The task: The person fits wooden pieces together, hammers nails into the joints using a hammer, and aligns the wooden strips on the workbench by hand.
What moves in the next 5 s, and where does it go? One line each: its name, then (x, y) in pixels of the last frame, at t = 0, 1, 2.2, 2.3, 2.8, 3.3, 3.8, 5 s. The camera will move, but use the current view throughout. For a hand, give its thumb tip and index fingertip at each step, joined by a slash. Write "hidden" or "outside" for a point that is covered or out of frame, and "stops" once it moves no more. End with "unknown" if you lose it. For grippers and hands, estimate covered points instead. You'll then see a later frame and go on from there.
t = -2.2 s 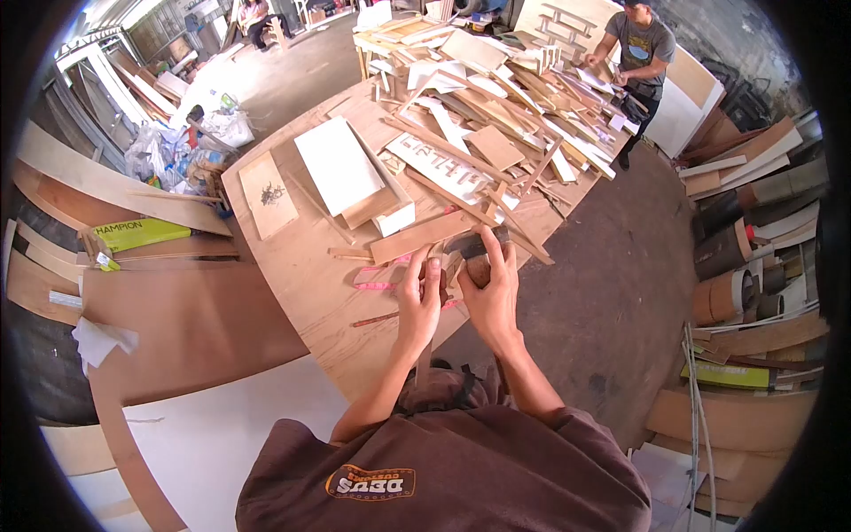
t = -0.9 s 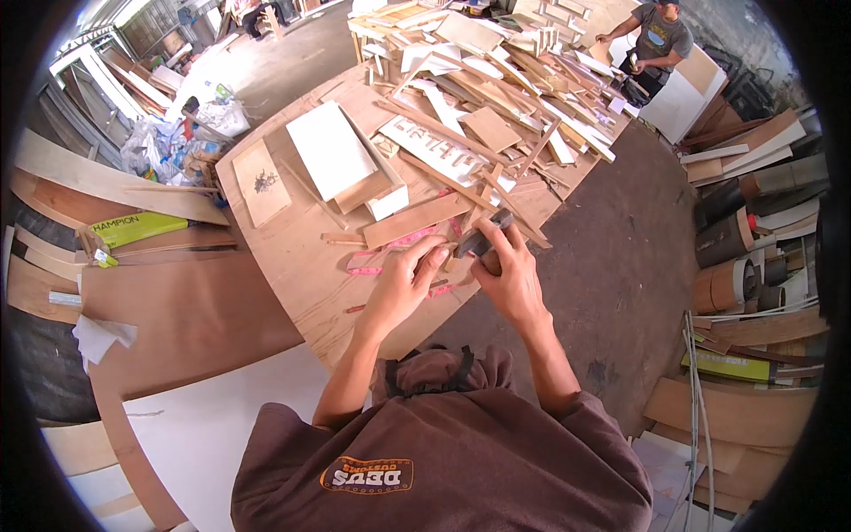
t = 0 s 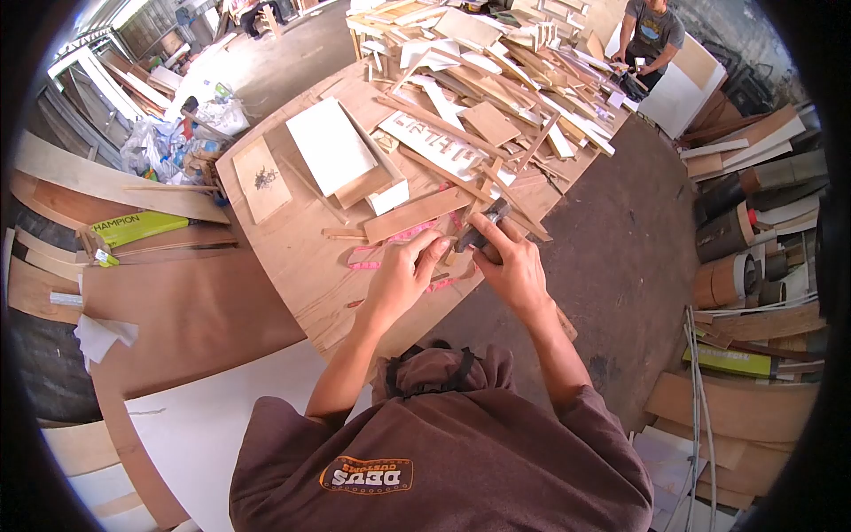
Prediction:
wooden-handled hammer: (503, 255) (470, 242) (434, 280) (433, 285) (433, 276) (459, 259) (437, 276) (438, 260)
thin wooden strip with angled ends: (388, 303) (347, 290) (331, 328) (325, 330) (331, 318) (393, 297) (408, 342) hidden
left hand: (446, 243)/(438, 241) (400, 239)/(398, 238) (339, 255)/(352, 270) (337, 257)/(346, 277) (336, 254)/(344, 275) (374, 241)/(382, 259) (367, 283)/(378, 296) (323, 286)/(346, 304)
right hand: (478, 252)/(474, 216) (445, 244)/(425, 211) (409, 266)/(416, 234) (406, 270)/(415, 238) (415, 273)/(424, 235) (441, 252)/(442, 214) (431, 253)/(436, 222) (335, 294)/(330, 286)

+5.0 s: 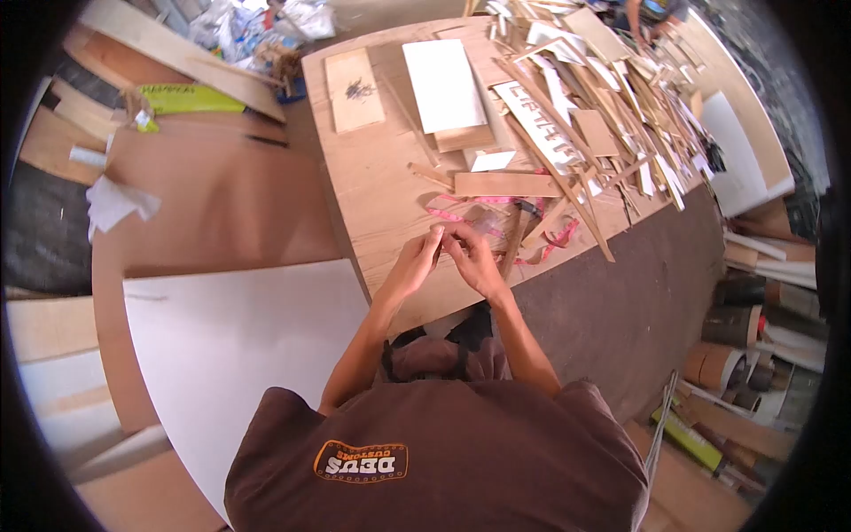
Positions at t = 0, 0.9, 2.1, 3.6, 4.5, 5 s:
thin wooden strip with angled ends: hidden (469, 316) hidden (550, 114) (428, 157) (439, 161)
thin wooden strip with angled ends: hidden hidden hidden (554, 124) (488, 194) (501, 211)
left hand: (434, 226)/(445, 252) (509, 311)/(499, 295) (442, 225)/(445, 229) (545, 111)/(557, 120) (436, 156)/(464, 129) (459, 164)/(487, 132)
right hand: (444, 239)/(439, 229) (545, 296)/(537, 287) (491, 265)/(497, 262) (568, 188)/(584, 174) (458, 156)/(470, 150) (507, 191)/(523, 161)

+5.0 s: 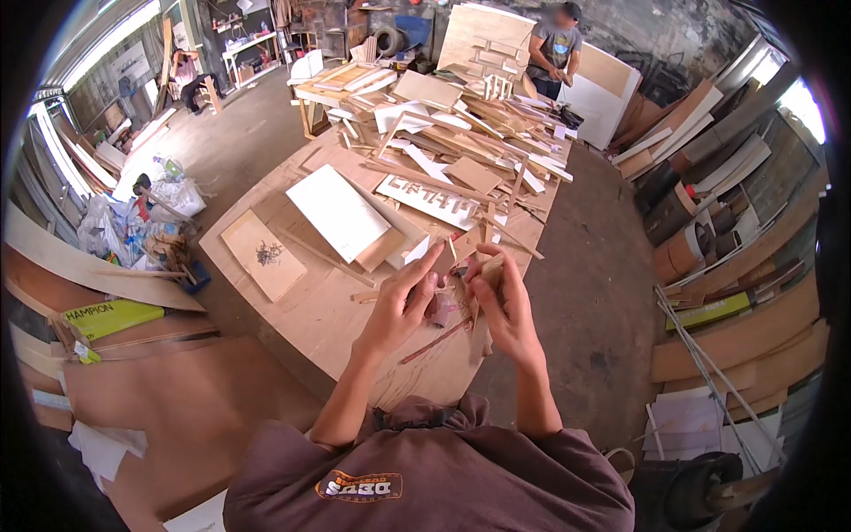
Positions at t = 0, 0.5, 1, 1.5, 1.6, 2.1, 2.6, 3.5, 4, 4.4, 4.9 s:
thin wooden strip with angled ends: (419, 286) (437, 269) (445, 269) (448, 272) (449, 272) (461, 277) (457, 266) (455, 263) (461, 268) (450, 266) (437, 272)
thin wooden strip with angled ends: (489, 293) (508, 274) (520, 280) (543, 292) (550, 292) (573, 292) (574, 282) (564, 273) (574, 276) (527, 263) (484, 241)
left hand: (435, 279)/(440, 244) (463, 267)/(465, 228) (472, 273)/(473, 234) (476, 271)/(477, 232) (478, 270)/(479, 231) (491, 267)/(496, 232) (484, 263)/(490, 221) (480, 248)/(485, 210) (486, 257)/(494, 220) (476, 249)/(478, 213) (487, 258)/(465, 236)
right hand: (484, 277)/(481, 251) (492, 257)/(491, 227) (497, 259)/(496, 235) (503, 258)/(503, 229) (506, 259)/(504, 232) (513, 258)/(514, 238) (518, 249)/(506, 228) (514, 243)/(503, 219) (523, 248)/(508, 223) (504, 250)/(507, 233) (519, 295)/(528, 289)

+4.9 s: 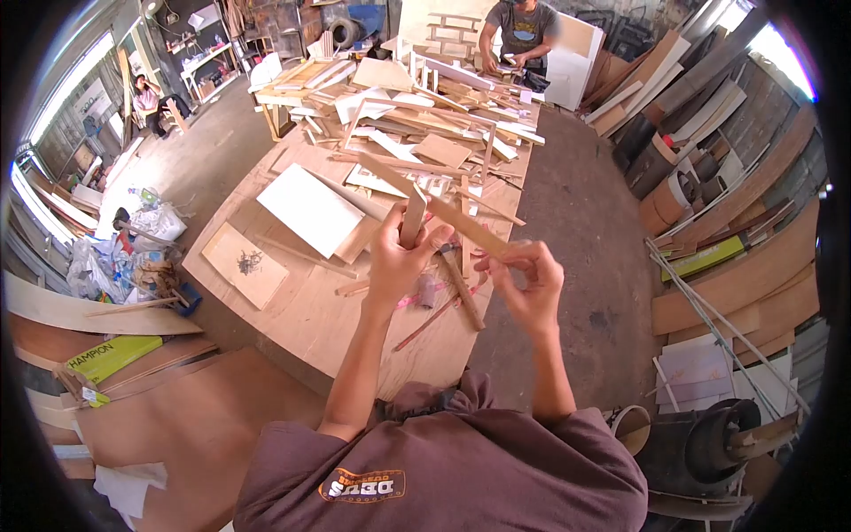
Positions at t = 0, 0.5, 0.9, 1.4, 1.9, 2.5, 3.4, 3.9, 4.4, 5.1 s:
thin wooden strip with angled ends: (403, 253) (421, 283) (348, 298) (382, 281) (404, 266) (414, 265) (420, 266) (424, 267) (424, 267) (432, 270)
thin wooden strip with angled ends: (445, 213) (436, 227) (422, 264) (459, 262) (490, 263) (490, 258) (512, 266) (543, 262) (547, 254) (554, 258)
left hand: (451, 230)/(427, 211) (464, 253)/(446, 230) (369, 237)/(343, 207) (407, 250)/(407, 231) (421, 243)/(415, 205) (440, 246)/(438, 211) (446, 248)/(445, 212) (453, 249)/(455, 210) (451, 230)/(461, 206) (469, 230)/(474, 208)
right hand: (492, 264)/(499, 256) (460, 289)/(471, 238) (460, 320)/(442, 295) (455, 262)/(446, 245) (489, 243)/(472, 236) (476, 239)/(470, 223) (482, 243)/(475, 212) (495, 245)/(483, 212) (481, 235)/(473, 214) (491, 234)/(486, 213)

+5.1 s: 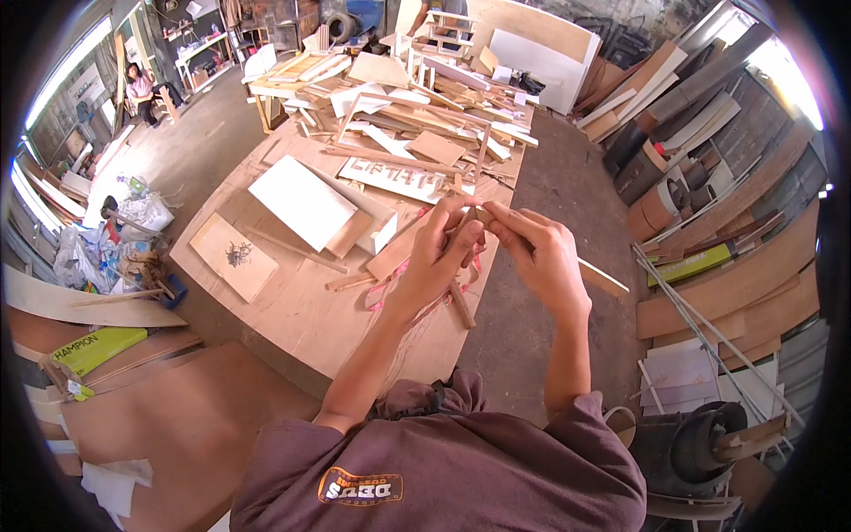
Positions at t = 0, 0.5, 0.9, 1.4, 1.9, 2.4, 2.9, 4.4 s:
thin wooden strip with angled ends: (436, 263) (435, 264) (439, 266) (445, 268) (452, 273) (447, 270) (450, 271) (442, 271)
thin wooden strip with angled ends: (558, 254) (558, 256) (562, 259) (564, 264) (568, 272) (566, 269) (565, 268) (553, 267)
left hand: (476, 224)/(479, 203) (480, 224)/(478, 206) (482, 225)/(482, 220) (486, 226)/(491, 230) (498, 235)/(494, 239) (492, 231)/(486, 237) (494, 230)/(491, 236) (486, 224)/(488, 233)
right hand: (497, 229)/(492, 207) (497, 232)/(495, 211) (498, 233)/(497, 219) (504, 237)/(504, 223) (513, 246)/(514, 228) (514, 239)/(514, 223) (512, 236)/(515, 222) (505, 236)/(507, 215)

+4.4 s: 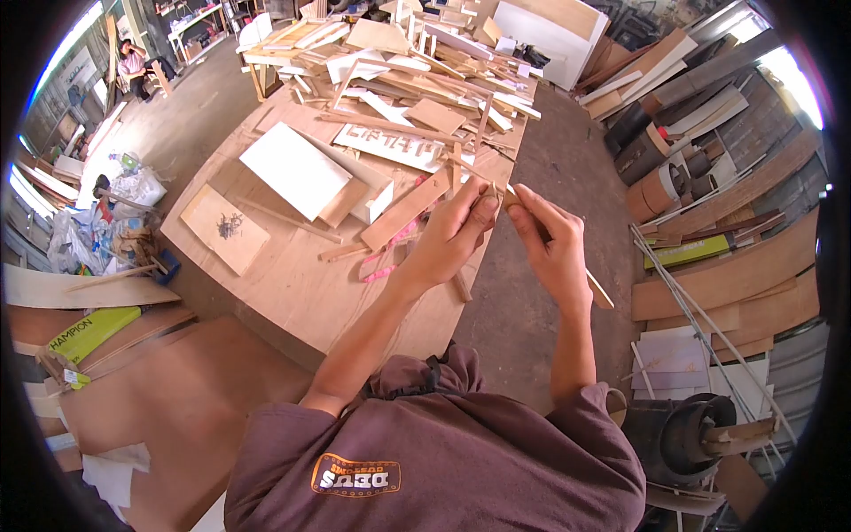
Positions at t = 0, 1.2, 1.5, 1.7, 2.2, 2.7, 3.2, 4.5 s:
thin wooden strip with angled ends: (443, 246) (432, 254) (426, 256) (369, 280) (291, 332) (318, 346) (324, 356) (319, 357)
thin wooden strip with angled ends: (562, 247) (545, 247) (543, 244) (508, 246) (418, 291) (425, 293) (424, 292) (417, 293)
left hand: (493, 197)/(493, 206) (493, 201)/(485, 207) (496, 199)/(489, 203) (476, 208)/(468, 193) (397, 278)/(387, 261) (408, 284)/(400, 275) (410, 286)/(401, 280) (412, 297)/(406, 295)
right hand: (512, 211)/(515, 188) (506, 208)/(510, 185) (506, 205)/(509, 183) (479, 215)/(480, 192) (403, 271)/(393, 261) (412, 277)/(400, 273) (408, 282)/(404, 271) (424, 284)/(415, 265)

